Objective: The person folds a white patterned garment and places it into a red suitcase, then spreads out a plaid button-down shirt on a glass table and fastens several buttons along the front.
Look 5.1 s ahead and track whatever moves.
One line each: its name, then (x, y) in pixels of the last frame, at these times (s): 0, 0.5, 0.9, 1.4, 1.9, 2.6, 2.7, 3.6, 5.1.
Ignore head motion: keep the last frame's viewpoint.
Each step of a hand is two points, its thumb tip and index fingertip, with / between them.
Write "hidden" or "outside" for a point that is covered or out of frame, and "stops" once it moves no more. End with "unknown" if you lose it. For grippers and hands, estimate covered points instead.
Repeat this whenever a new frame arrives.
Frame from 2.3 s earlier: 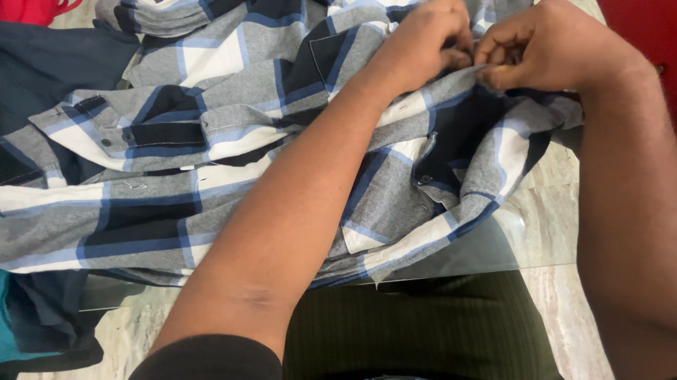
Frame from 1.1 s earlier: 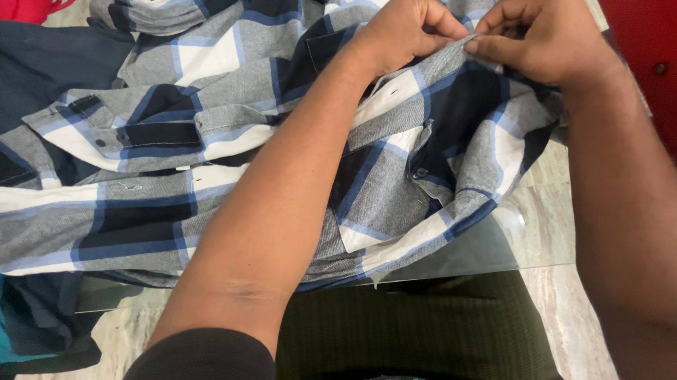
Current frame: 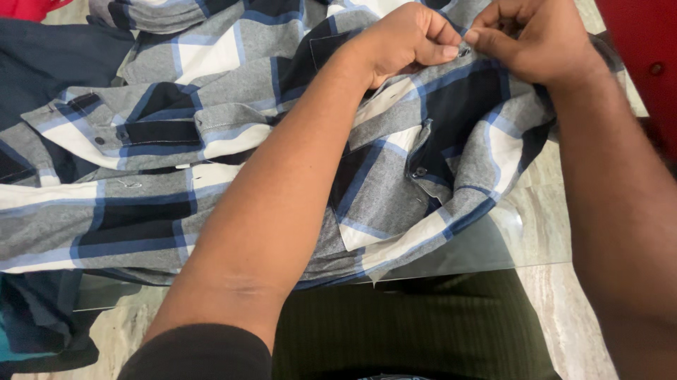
blue, grey and white plaid button-down shirt: (338, 137) (337, 139) (339, 137) (334, 135) (337, 133) (326, 135) (324, 135) (317, 140) (319, 146)
left hand: (456, 55)/(459, 51) (456, 44)/(465, 42) (449, 54)/(453, 59) (447, 55)/(447, 55) (454, 50)/(451, 55) (450, 42)/(438, 64) (451, 46)/(436, 66) (395, 113)/(385, 106) (379, 97)/(391, 87)
right hand: (472, 39)/(477, 41) (470, 33)/(474, 40) (464, 70)/(470, 51) (458, 52)/(478, 49) (466, 47)/(472, 46) (466, 52)/(467, 63) (462, 51)/(464, 65) (425, 113)/(426, 84) (398, 118)/(397, 104)

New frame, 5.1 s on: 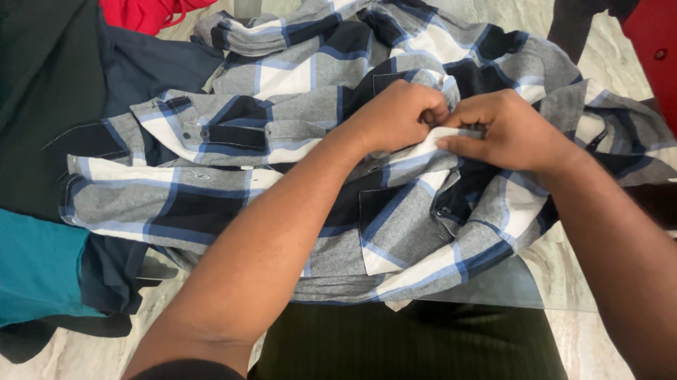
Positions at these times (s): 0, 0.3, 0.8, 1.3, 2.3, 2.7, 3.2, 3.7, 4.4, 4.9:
left hand: (429, 126)/(442, 119) (433, 128)/(446, 118) (435, 127)/(448, 122) (433, 130)/(443, 124) (431, 124)/(441, 119) (435, 130)/(435, 125) (440, 130)/(435, 126) (442, 134)/(438, 126) (436, 127)/(438, 122) (443, 133)/(432, 127)
right hand: (446, 148)/(446, 135) (454, 128)/(450, 129) (455, 122)/(453, 122) (456, 125)/(463, 121) (448, 126)/(446, 115) (447, 137)/(450, 123) (452, 133)/(459, 121) (455, 126)/(452, 125) (447, 106)/(448, 126) (448, 112)/(452, 134)

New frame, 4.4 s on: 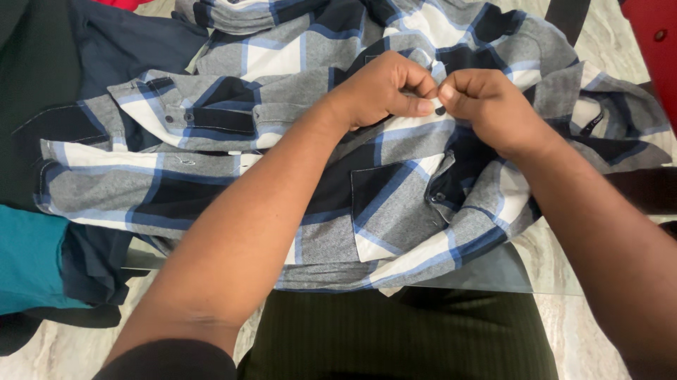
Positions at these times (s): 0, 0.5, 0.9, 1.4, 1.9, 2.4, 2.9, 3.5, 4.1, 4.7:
blue, grey and white plaid button-down shirt: (358, 144) (360, 144) (363, 146) (367, 144) (369, 147) (368, 149) (371, 151) (377, 149) (371, 153) (368, 157)
left hand: (431, 113)/(433, 108) (438, 119)/(426, 113) (451, 117)/(443, 106) (446, 110)/(428, 116) (445, 113)/(440, 124) (447, 115)/(433, 125) (441, 116)/(444, 120) (405, 138)/(435, 117) (380, 136)/(385, 125) (368, 137)/(379, 123)
right hand: (441, 91)/(443, 111) (443, 98)/(446, 120) (456, 101)/(449, 116) (457, 104)/(460, 121) (453, 127)/(450, 120) (460, 108)/(455, 118) (515, 70)/(511, 64) (509, 201)/(538, 136) (389, 160)/(390, 152) (383, 166)/(388, 148)

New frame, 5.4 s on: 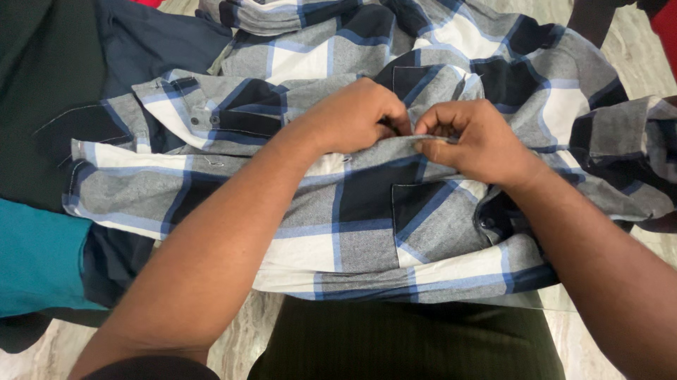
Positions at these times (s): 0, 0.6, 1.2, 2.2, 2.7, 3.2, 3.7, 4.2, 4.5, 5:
blue, grey and white plaid button-down shirt: (391, 154) (394, 145) (397, 144) (398, 146) (397, 146) (398, 144) (399, 142) (387, 143) (411, 143) (405, 153)
left hand: (396, 137)/(409, 131) (405, 124)/(410, 116) (407, 124)/(410, 121) (417, 138)/(425, 112) (415, 128)/(415, 120) (420, 127)/(422, 111) (378, 127)/(397, 114) (369, 96)/(373, 98) (335, 135)/(335, 114) (331, 143)/(328, 140)
right hand: (419, 148)/(417, 144) (418, 133)/(425, 122) (418, 129)/(424, 126) (432, 121)/(408, 120) (427, 118)/(420, 135) (421, 120)/(422, 123) (413, 128)/(411, 124) (447, 93)/(445, 75) (462, 106)/(473, 63) (360, 168)/(360, 152)

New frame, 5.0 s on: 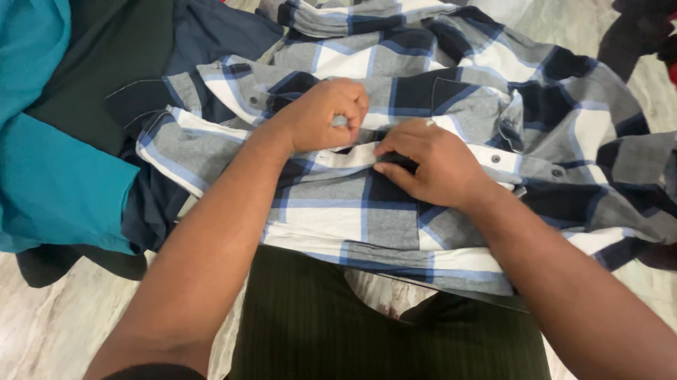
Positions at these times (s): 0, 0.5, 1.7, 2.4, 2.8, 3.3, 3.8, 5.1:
left hand: (353, 140)/(350, 136) (367, 151)/(377, 143) (378, 139)/(388, 135) (381, 137)/(386, 133) (379, 132)/(387, 131) (379, 137)/(392, 126) (386, 138)/(387, 132) (387, 142)/(387, 138)
right hand: (378, 166)/(380, 150) (386, 161)/(390, 144) (395, 147)/(402, 140) (392, 144)/(404, 139) (392, 141)/(402, 141) (395, 137)/(404, 135) (392, 146)/(396, 145) (402, 134)/(404, 141)

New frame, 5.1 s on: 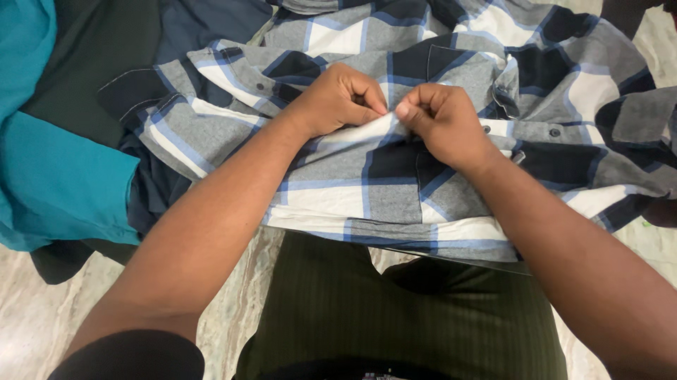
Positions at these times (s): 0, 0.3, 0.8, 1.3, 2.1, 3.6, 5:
left hand: (382, 119)/(382, 115) (383, 117)/(383, 112) (382, 117)/(385, 110) (385, 111)/(382, 106) (390, 110)/(381, 106) (381, 106)/(389, 101) (376, 104)/(394, 51)

